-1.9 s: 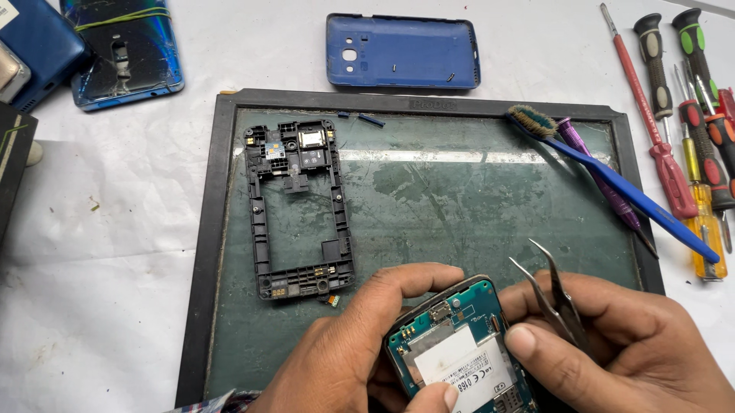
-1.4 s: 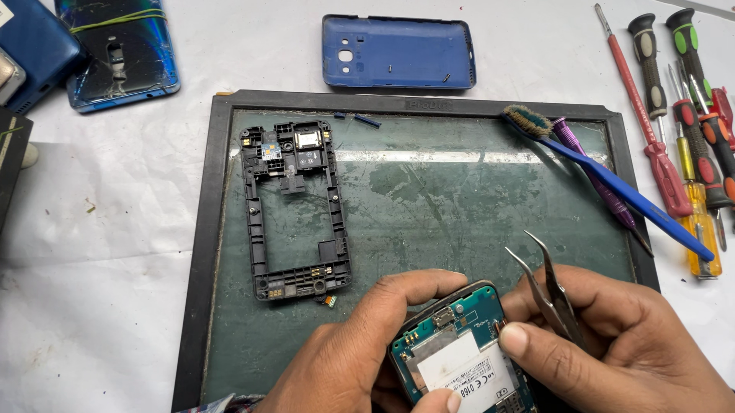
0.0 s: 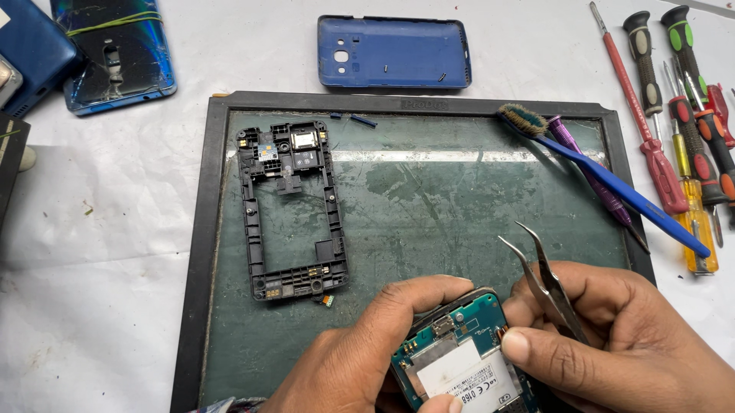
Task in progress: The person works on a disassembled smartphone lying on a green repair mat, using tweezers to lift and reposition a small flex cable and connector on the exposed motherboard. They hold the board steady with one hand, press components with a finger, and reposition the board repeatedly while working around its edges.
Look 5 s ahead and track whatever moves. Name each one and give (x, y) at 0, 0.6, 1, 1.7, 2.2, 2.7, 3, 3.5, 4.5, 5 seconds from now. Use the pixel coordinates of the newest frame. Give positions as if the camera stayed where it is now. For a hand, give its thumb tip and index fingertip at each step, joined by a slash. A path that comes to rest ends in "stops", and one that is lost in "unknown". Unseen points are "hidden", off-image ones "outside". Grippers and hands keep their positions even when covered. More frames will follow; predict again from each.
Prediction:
opened smartphone with teal motherboard: (466, 374) (461, 370) (461, 372) (442, 371) (399, 341) (407, 335) (402, 332) stops
curved metal tweezers: (554, 296) (553, 294) (552, 295) (562, 295) (541, 294) (540, 318) (534, 299) (520, 294) (515, 292) (514, 290)
left hand: (458, 385)/(450, 276) (449, 382)/(450, 278) (450, 384)/(452, 280) (435, 386)/(441, 274) (387, 343)/(377, 236) (397, 347)/(378, 239) (392, 342)/(374, 244) (394, 343)/(372, 245) (395, 345)/(373, 250) (394, 346)/(373, 253)
right hand: (523, 339)/(526, 329) (528, 325)/(521, 314) (522, 336)/(522, 320) (543, 328)/(536, 289) (543, 304)/(532, 255) (518, 335)/(534, 287) (527, 318)/(524, 280) (517, 310)/(510, 274) (516, 304)/(508, 271) (517, 302)/(508, 269)

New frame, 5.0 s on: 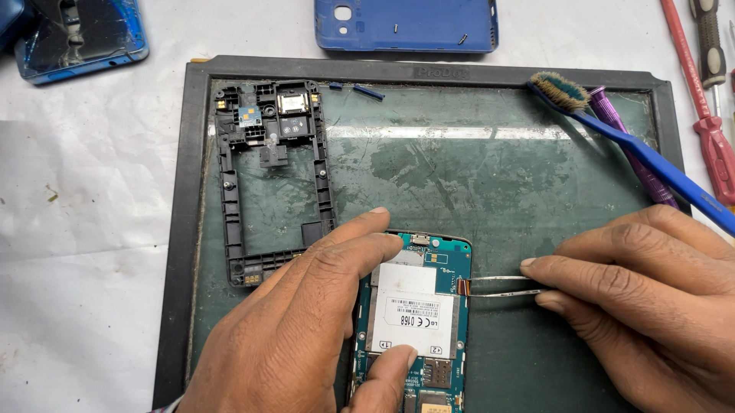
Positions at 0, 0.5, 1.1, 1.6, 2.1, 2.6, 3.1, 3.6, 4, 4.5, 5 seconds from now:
curved metal tweezers: (542, 286) (540, 286) (540, 285) (540, 285) (556, 289) (547, 265) (531, 269) (530, 270) (525, 273) (530, 280) (528, 281)
left hand: (406, 349)/(384, 245) (408, 349)/(384, 248) (407, 350)/(387, 247) (406, 349)/(387, 251) (411, 355)/(386, 246) (409, 368)/(386, 245) (414, 358)/(384, 246) stops
right hand: (544, 298)/(536, 262) (540, 296)/(533, 263) (544, 297)/(531, 261) (541, 298)/(530, 262) (551, 306)/(555, 271) (570, 265)/(543, 257) (545, 262)/(535, 271) (547, 264)/(536, 271) (547, 266)/(537, 278) (552, 276)/(544, 286) (545, 276)/(541, 289)

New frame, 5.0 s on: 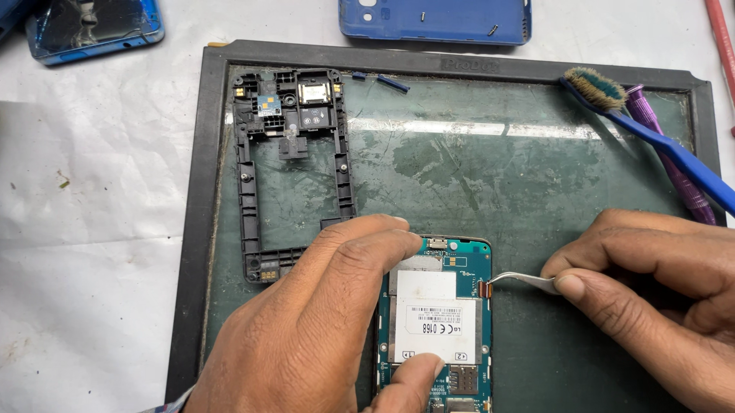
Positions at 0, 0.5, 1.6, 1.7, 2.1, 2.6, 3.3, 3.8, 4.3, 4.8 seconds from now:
curved metal tweezers: (548, 285) (546, 287) (574, 272) (573, 278) (561, 287) (555, 289) stops
right hand: (566, 280)/(561, 293) (570, 284)/(564, 292) (557, 298)/(561, 260) (557, 297)/(562, 260) (557, 300)/(564, 270) (552, 303)/(557, 276) (550, 302)/(555, 275) (545, 303)/(550, 276) (550, 301)/(557, 273) (545, 302)/(550, 274)

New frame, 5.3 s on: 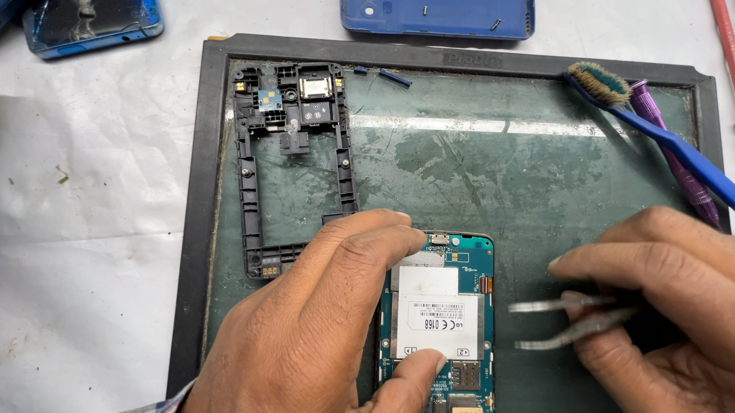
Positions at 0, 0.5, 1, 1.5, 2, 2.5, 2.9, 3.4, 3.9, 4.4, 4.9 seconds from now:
opened smartphone with teal motherboard: (438, 334) (441, 332) (442, 332) (441, 333) (442, 334) (442, 335) (441, 344) (443, 368) (444, 343) (486, 326) (458, 285)
curved metal tweezers: (591, 318) (555, 348) (553, 348) (552, 348) (569, 335) (600, 303) (591, 276) (595, 249) (608, 228) (665, 203) (705, 398)
left hand: (435, 360)/(407, 239) (439, 356)/(411, 240) (437, 358)/(409, 242) (436, 354)/(409, 243) (435, 358)/(411, 238) (431, 360)/(411, 236) (422, 369)/(404, 229) (356, 353)/(446, 292) outside/(475, 365) outside/(497, 278) (461, 359)/(443, 223)
right hand: (562, 301)/(559, 261) (550, 351)/(505, 283) (548, 355)/(503, 287) (548, 360)/(503, 291) (555, 340)/(519, 270) (571, 295)/(550, 235) (574, 284)/(552, 223) (571, 268)/(555, 213) (592, 249)/(568, 203) (628, 221)/(607, 188) (621, 352)/(605, 305)

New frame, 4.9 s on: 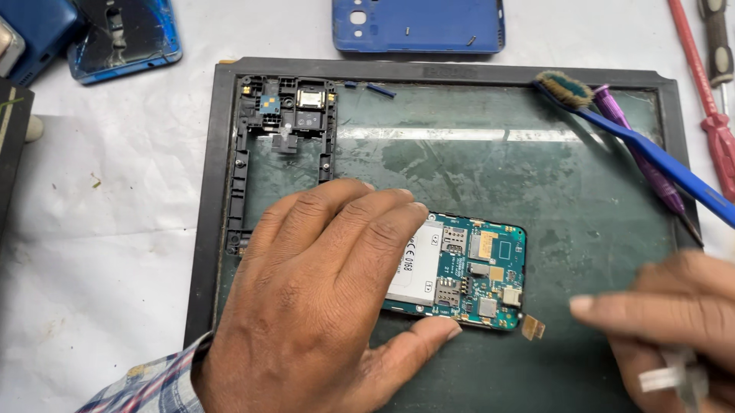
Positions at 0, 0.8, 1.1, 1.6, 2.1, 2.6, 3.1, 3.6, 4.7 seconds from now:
curved metal tweezers: (678, 379) (580, 389) (570, 385) (570, 382) (563, 385) (559, 386) (557, 388) (560, 387) (563, 384)
left hand: (440, 338)/(417, 212) (425, 323)/(413, 205) (424, 324)/(421, 224) (428, 325)/(427, 228) (464, 344)/(449, 321) (465, 341)/(451, 323) (461, 343)/(456, 321) (462, 350)/(462, 314) (464, 329)/(460, 312)
right hand: (602, 339)/(583, 293) (562, 382)/(522, 329) (567, 380)/(527, 321) (567, 380)/(525, 317) (558, 390)/(516, 317) (563, 398)/(515, 318) (568, 409)/(513, 324) (568, 407)/(513, 320) (571, 402)/(518, 309)

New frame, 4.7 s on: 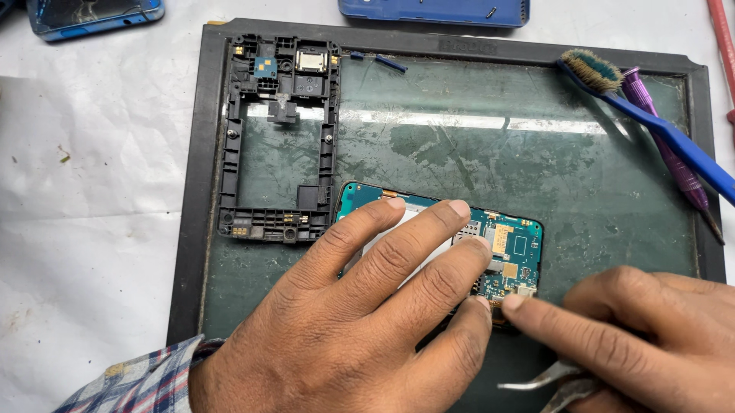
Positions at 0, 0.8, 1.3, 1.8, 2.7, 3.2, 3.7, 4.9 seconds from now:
opened smartphone with teal motherboard: (440, 250) (440, 251) (450, 260) (458, 266) (447, 290) (464, 282) (468, 296) (466, 297)
curved metal tweezers: (565, 381) (563, 377) (551, 357) (577, 319) (587, 309) (606, 342) (616, 291) (611, 317)
left hand: (476, 330)/(471, 310) (483, 330)/(470, 306) (441, 338)/(469, 240) (461, 290)/(487, 229) (461, 395)/(477, 257) (490, 328)/(482, 275) (476, 322)/(480, 283) (486, 350)/(500, 315)
right hand: (571, 398)/(521, 304) (559, 376)/(517, 295) (530, 358)/(509, 290) (542, 322)/(529, 268) (547, 314)/(535, 279) (545, 334)/(539, 285) (576, 318)/(561, 285) (564, 328)/(558, 301)

